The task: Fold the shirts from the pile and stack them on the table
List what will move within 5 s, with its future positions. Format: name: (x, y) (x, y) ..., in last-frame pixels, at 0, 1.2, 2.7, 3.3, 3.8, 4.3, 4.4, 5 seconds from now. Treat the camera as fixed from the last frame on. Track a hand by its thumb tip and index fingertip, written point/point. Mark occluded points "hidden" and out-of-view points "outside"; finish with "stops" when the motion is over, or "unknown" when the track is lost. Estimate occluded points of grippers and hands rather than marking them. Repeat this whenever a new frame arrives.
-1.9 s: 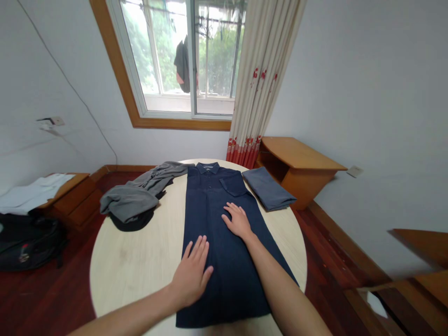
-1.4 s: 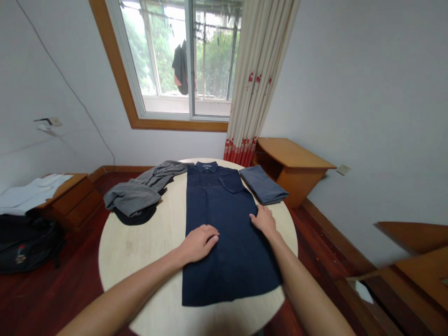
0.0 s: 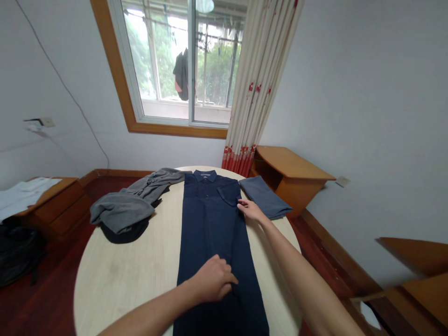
navy collared shirt: (214, 235) (206, 226) (213, 240) (213, 238) (214, 251) (210, 210) (210, 210) (211, 245)
left hand: (229, 288)/(236, 285) (235, 296)/(228, 288) outside/(215, 311) (184, 278)/(194, 270) (185, 268)/(194, 275) (187, 212)/(184, 209) (188, 225)/(185, 216) (185, 232)/(181, 228)
right hand: (237, 205)/(237, 201) (210, 194)/(212, 189) (232, 316)/(220, 279) (244, 255)/(233, 252) (253, 269)/(248, 272) (230, 214)/(233, 210) (231, 222)/(233, 215) (238, 239)/(235, 237)

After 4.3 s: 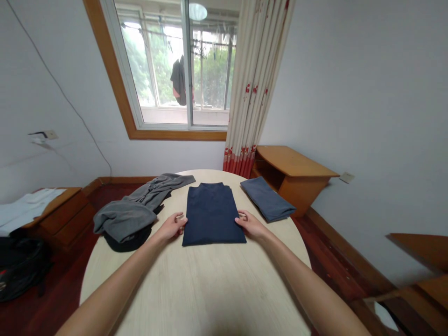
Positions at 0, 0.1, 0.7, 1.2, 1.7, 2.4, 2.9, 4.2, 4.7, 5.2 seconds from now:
navy collared shirt: (212, 215) (212, 214) (215, 251) (214, 250) (213, 248) (213, 249) (213, 249) (214, 244) (209, 218) (211, 229)
left hand: (189, 217)/(187, 215) (191, 230)/(187, 222) (187, 239)/(184, 234) (190, 201)/(187, 197) (205, 232)/(206, 220) (207, 233)/(206, 219) (201, 214)/(198, 205) (179, 257)/(188, 259) (191, 224)/(186, 215) (185, 246)/(181, 243)
right hand: (233, 218)/(235, 213) (234, 226)/(236, 218) (242, 243)/(239, 241) (232, 207)/(229, 203) (217, 228)/(215, 215) (218, 227)/(218, 213) (213, 213)/(216, 202) (248, 247)/(242, 247) (231, 217)/(233, 209) (240, 234)/(242, 232)

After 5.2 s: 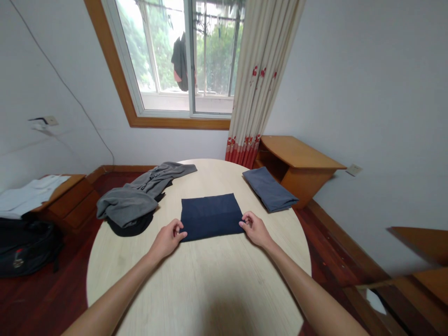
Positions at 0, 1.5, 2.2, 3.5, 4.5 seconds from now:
navy collared shirt: (211, 217) (209, 219) (210, 237) (215, 226) (211, 226)
left hand: (186, 232)/(182, 229) (197, 217)/(193, 206) (175, 218)/(175, 212) (208, 235)/(212, 218) (194, 219)/(195, 212)
right hand: (240, 223)/(242, 221) (225, 209)/(227, 199) (213, 259)/(226, 245) (219, 209)/(218, 201) (197, 233)/(199, 214)

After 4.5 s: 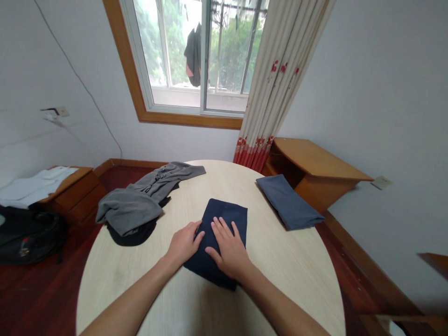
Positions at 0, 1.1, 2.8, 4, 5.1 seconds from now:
navy collared shirt: (220, 239) (214, 263) (288, 199) (287, 199) (292, 200)
left hand: (202, 232)/(203, 222) (202, 228)/(197, 215) (202, 225)/(204, 232) (198, 235)/(205, 235) (150, 210)/(150, 208)
right hand: (204, 251)/(208, 226) (222, 238)/(223, 228) (293, 165)/(294, 165) (287, 197)/(290, 195) (236, 221)/(236, 213)

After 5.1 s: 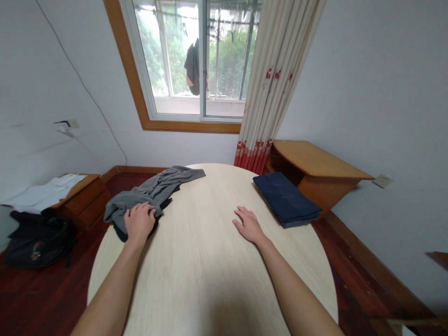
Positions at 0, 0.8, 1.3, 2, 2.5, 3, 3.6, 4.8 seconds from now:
gray printed T-shirt: (147, 196) (201, 212) (201, 214) (196, 223) (208, 215) (206, 231) (219, 292) (209, 273)
left hand: (152, 211)/(152, 209) (205, 234)/(207, 222) (200, 227)/(201, 211) (198, 226)/(198, 225) (169, 207)/(168, 207) (185, 215)/(186, 207) (183, 320)/(206, 316) (174, 275)/(179, 281)
right hand: (234, 220)/(233, 212) (234, 214)/(232, 207) (219, 229)/(220, 214) (209, 244)/(207, 227) (257, 208)/(259, 202) (226, 241)/(219, 231) (226, 246)/(207, 235) (227, 221)/(228, 219)

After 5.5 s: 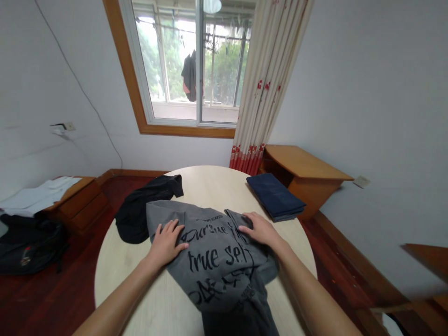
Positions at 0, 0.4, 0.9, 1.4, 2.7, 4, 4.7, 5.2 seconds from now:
gray printed T-shirt: (218, 259) (218, 262) (218, 262) (219, 263) (224, 220) (218, 241) (215, 245) (216, 246)
left hand: (185, 241)/(184, 227) (158, 227)/(162, 224) (167, 208)/(167, 202) (183, 217)/(182, 213) (181, 158)/(178, 147) (146, 267)/(151, 262) (186, 242)/(189, 238) (207, 236)/(210, 236)
right hand: (240, 227)/(242, 216) (267, 208)/(263, 208) (265, 214)/(260, 212) (255, 237)/(252, 230) (290, 147)/(289, 151) (262, 248)/(260, 236) (241, 231)/(237, 222) (225, 227)/(220, 223)

